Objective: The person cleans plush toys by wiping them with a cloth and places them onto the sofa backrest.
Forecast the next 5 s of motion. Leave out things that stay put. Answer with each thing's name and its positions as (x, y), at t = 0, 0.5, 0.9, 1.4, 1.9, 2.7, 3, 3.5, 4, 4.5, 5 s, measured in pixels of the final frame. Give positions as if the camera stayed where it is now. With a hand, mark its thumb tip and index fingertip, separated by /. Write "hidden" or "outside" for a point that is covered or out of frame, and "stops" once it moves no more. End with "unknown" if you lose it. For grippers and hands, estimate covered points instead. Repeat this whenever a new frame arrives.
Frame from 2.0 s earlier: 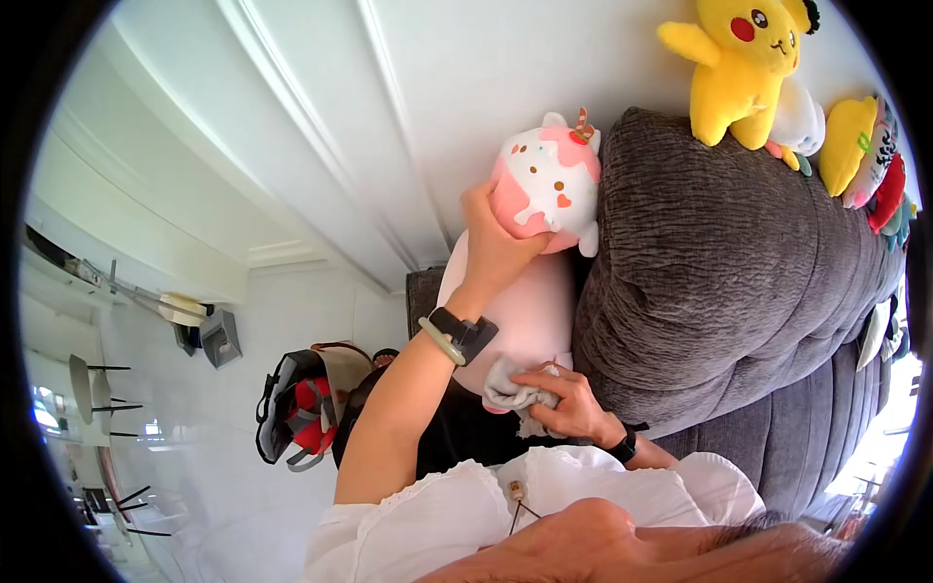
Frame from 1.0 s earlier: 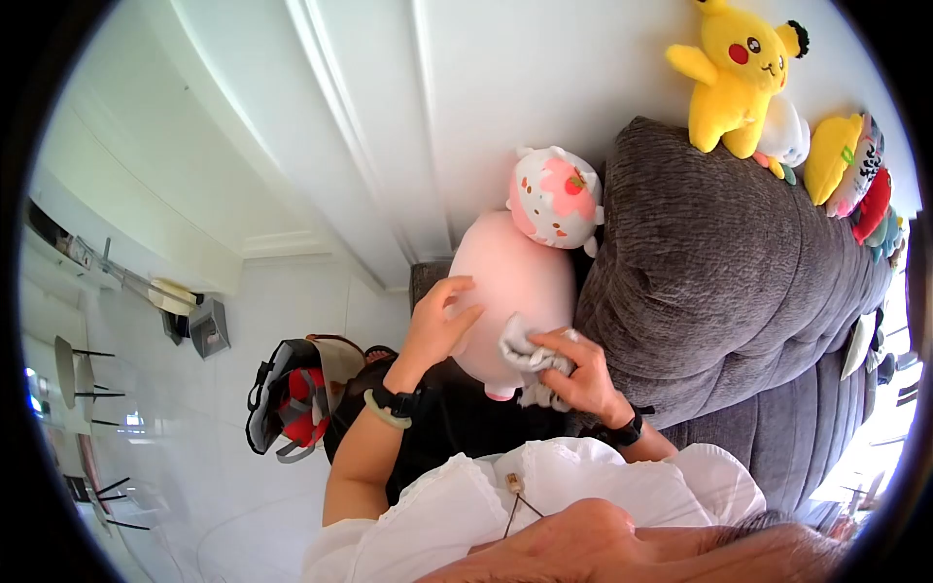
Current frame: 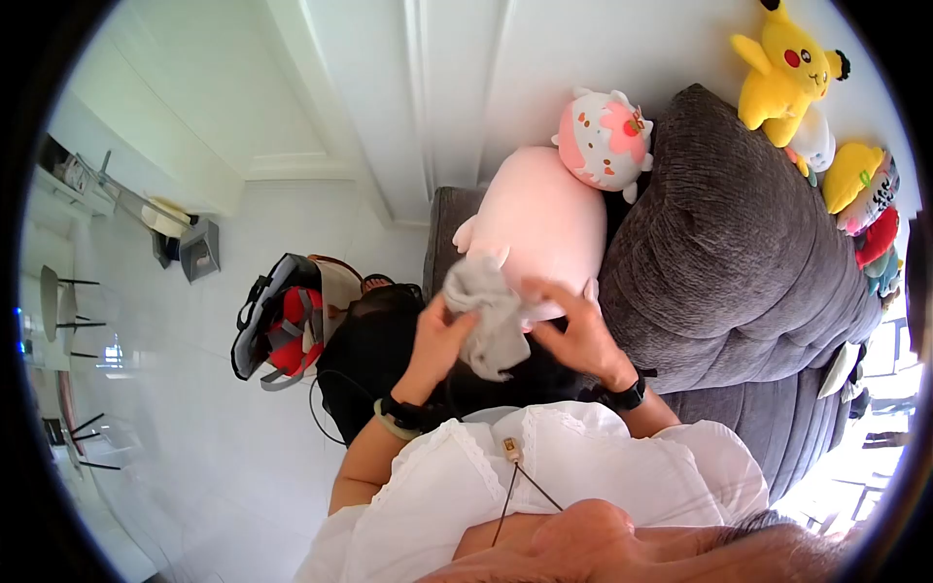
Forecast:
light grey cloth: (485, 313) (510, 285) (449, 239) (516, 283) (515, 327) (538, 334) (557, 349) (517, 352) (586, 316) (559, 319) (583, 320)
left hand: (478, 312)/(475, 286) (490, 290)/(509, 276) (445, 260)/(450, 241) (513, 314)/(530, 299) (492, 337)/(509, 321) (510, 306)/(514, 295) (501, 306)/(506, 294) (500, 297)/(505, 292) (384, 252)/(403, 240) (419, 274)/(435, 266) (412, 271)/(427, 262)
right hand: (537, 325)/(529, 280) (548, 279)/(561, 236) unknown

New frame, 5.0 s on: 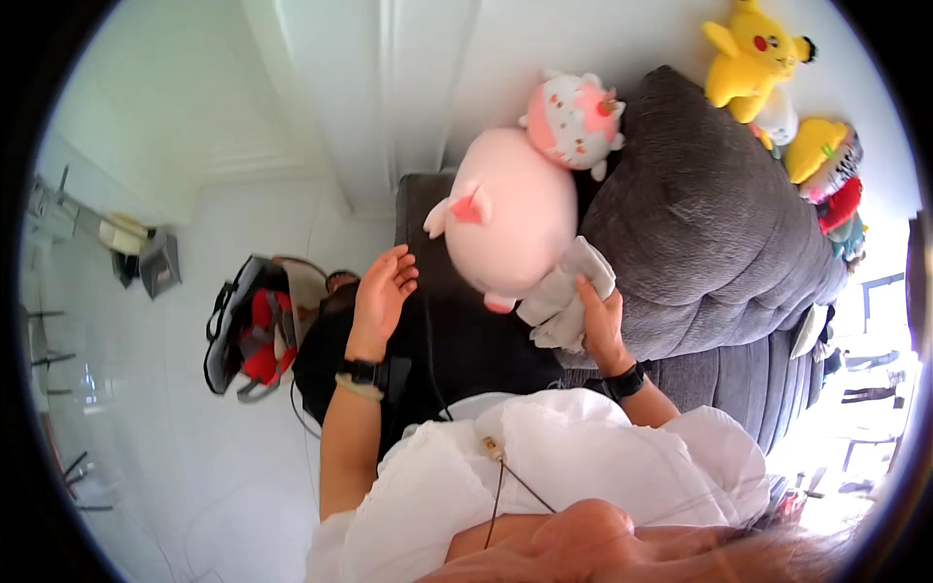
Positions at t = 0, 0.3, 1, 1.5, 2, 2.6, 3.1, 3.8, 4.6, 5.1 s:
light grey cloth: (566, 294) (539, 285) (457, 266) (326, 309) (316, 332) (316, 330) (349, 322) (359, 325) (388, 294) (447, 313)
yellow Pikachu plush: (751, 61) (751, 61) (751, 61) (751, 61) (751, 61) (751, 61) (751, 61) (747, 54) (465, 282) (528, 258)
left hand: (389, 260)/(403, 249) (545, 333)/(521, 237) (463, 295)/(453, 254) (320, 327)/(320, 285) (308, 347)/(310, 303) (304, 341)/(311, 304) (343, 345)/(349, 295) (340, 347)/(350, 302) (375, 328)/(363, 289) (412, 336)/(441, 312)
right hand: (576, 281)/(574, 264) (555, 310)/(542, 250) (724, 91)/(760, 103) (726, 126)/(731, 113) (535, 394)/(532, 384) (646, 287)/(628, 316) (786, 214)/(802, 208) (724, 54)/(754, 62) (470, 313)/(493, 255) (523, 291)/(548, 242)

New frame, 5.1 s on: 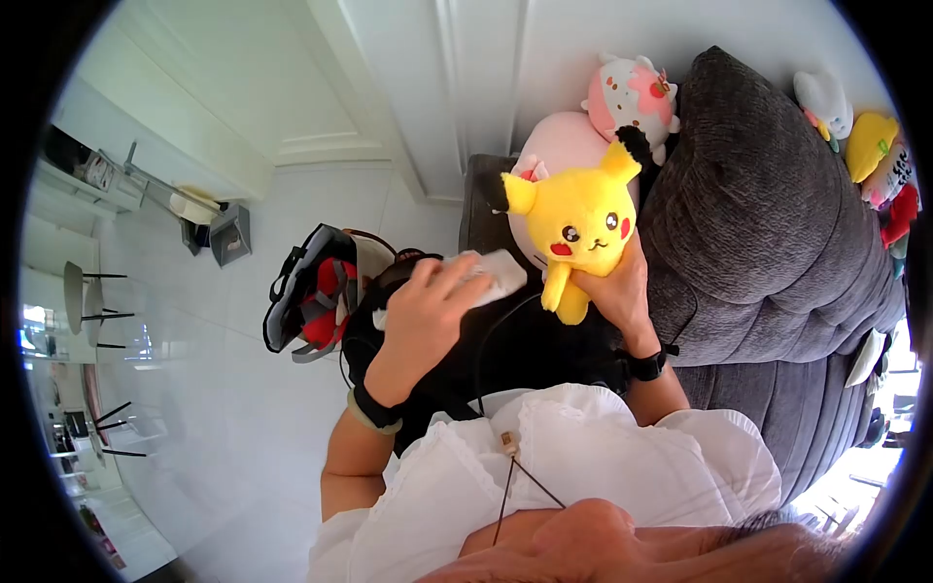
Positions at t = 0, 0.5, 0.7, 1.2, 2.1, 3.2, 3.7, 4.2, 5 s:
light grey cloth: (493, 275) (538, 225) (465, 220) (477, 247) (574, 304) (476, 230) (432, 250) (447, 234) (545, 248)
yellow Pikachu plush: (579, 230) (554, 263) (555, 250) (553, 249) (501, 259) (517, 274) (532, 261) (536, 257) (599, 181)
left hand: (457, 295)/(486, 273) (487, 256)/(519, 224) (433, 257)/(455, 228) (442, 274)/(469, 245) (516, 330)/(544, 302) (459, 268)/(472, 230) (414, 289)/(424, 258) (428, 280)/(437, 238) (521, 308)/(529, 255)
right hand: (573, 265)/(600, 217) (544, 285)/(570, 229) (565, 281)/(589, 229) (561, 283)/(585, 231) (518, 310)/(531, 259) (535, 310)/(542, 253) (549, 293)/(565, 242) (549, 291)/(566, 244) (492, 319)/(501, 252)

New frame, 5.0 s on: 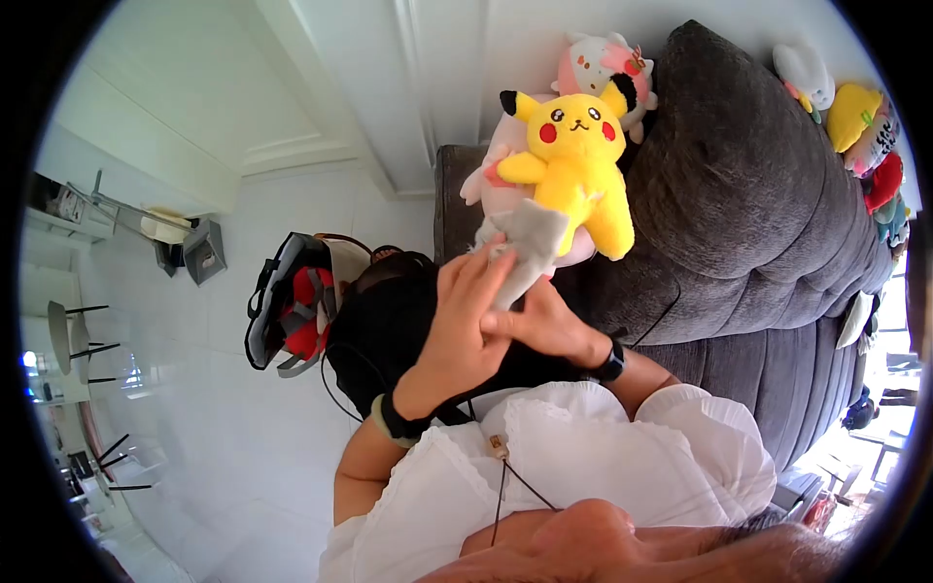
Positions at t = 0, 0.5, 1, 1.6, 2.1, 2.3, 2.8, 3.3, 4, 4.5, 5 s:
light grey cloth: (526, 245) (461, 404) (463, 409) (465, 407) (466, 406) (460, 387) (445, 340) (494, 343) (631, 263) (590, 224) (531, 240)
yellow Pikachu plush: (577, 163) (577, 163) (577, 163) (577, 163) (577, 163) (577, 163) (577, 163) (577, 163) (574, 158) (476, 204) (436, 212)
left hand: (506, 310)/(511, 254) (521, 372)/(526, 340) (526, 386)/(532, 345) (559, 385)/(578, 337) (539, 378)/(558, 333) (554, 380)/(573, 331) (556, 368)/(567, 333) (518, 299)/(503, 290) (578, 199)/(570, 181) (469, 271)/(456, 230) (442, 275)/(422, 237)
right hand: (477, 325)/(479, 250) (488, 376)/(461, 365) (493, 374)/(466, 362) (502, 371)/(487, 358) (498, 371)/(483, 358) (502, 370)/(487, 358) (489, 348)/(471, 326) (529, 328)/(507, 310) (641, 321)/(584, 247) (568, 252)/(604, 173) (527, 265)/(517, 209)

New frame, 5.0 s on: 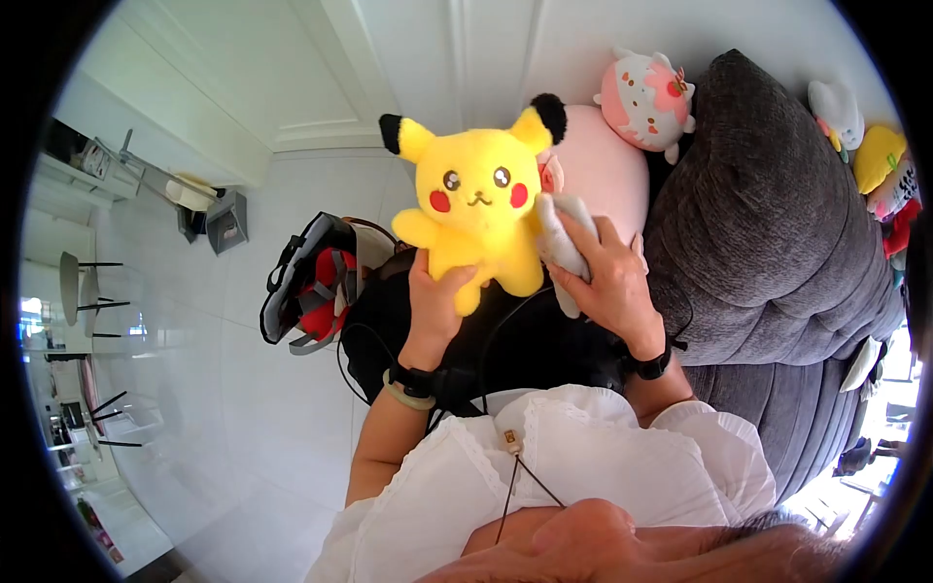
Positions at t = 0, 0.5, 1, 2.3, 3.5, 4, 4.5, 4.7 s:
light grey cloth: (566, 245) (527, 225) (532, 216) (495, 312) (572, 244) (501, 274) (514, 248) (496, 255)
yellow Pikachu plush: (477, 207) (469, 210) (476, 211) (484, 217) (463, 226) (459, 218) stops
left hand: (474, 268)/(458, 230) (483, 270)/(453, 236) (480, 267)/(447, 225) (474, 273)/(442, 236) (445, 287)/(434, 242) (459, 280)/(429, 238) stops
right hand: (559, 269)/(557, 212) (537, 271)/(518, 212) (532, 260)/(520, 198) (492, 335)/(465, 277) (559, 256)/(566, 203) (519, 307)/(495, 261) (523, 288)/(505, 235) (514, 290)/(491, 238)

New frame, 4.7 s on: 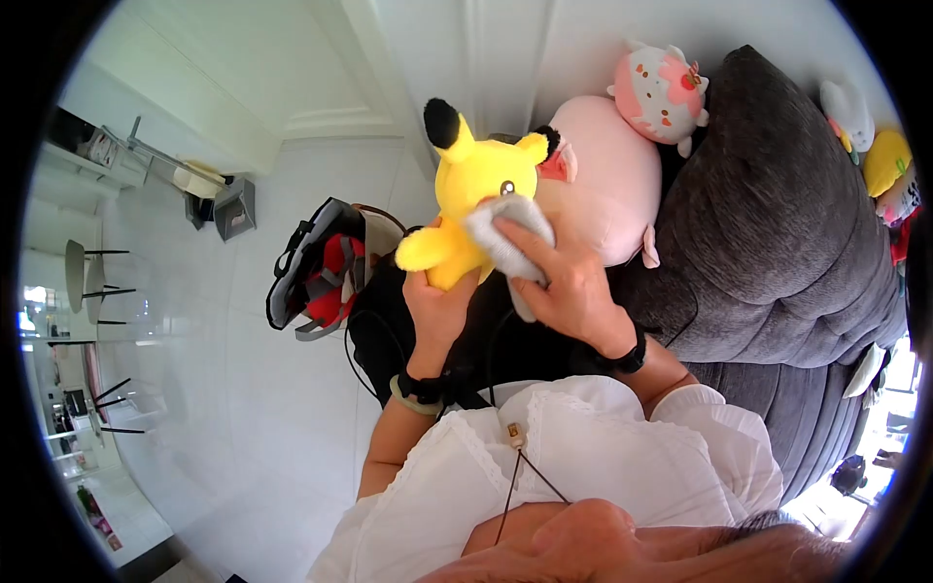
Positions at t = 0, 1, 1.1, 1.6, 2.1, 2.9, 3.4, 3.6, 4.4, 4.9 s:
light grey cloth: (509, 239) (482, 258) (484, 259) (540, 232) (580, 222) (475, 256) (466, 342) (485, 266) (497, 283) (521, 243)
yellow Pikachu plush: (469, 201) (471, 204) (457, 206) (459, 211) (438, 212) (454, 207) (431, 210) (440, 209) (430, 214) (428, 216)
left hand: (477, 264)/(444, 223) (467, 267)/(445, 228) (456, 266)/(434, 229) (439, 269)/(433, 227) (410, 281)/(419, 231) (437, 249)/(450, 229) (405, 241)/(431, 222) (414, 241)/(430, 220) (410, 244)/(429, 225) (411, 247)/(425, 226)
right hand: (526, 275)/(504, 221) (507, 292)/(473, 248) (509, 286)/(476, 247) (555, 265)/(531, 218) (575, 246)/(573, 200) (506, 284)/(473, 249) (503, 354)/(457, 345) (522, 288)/(483, 265) (497, 307)/(484, 262) (536, 276)/(508, 229)

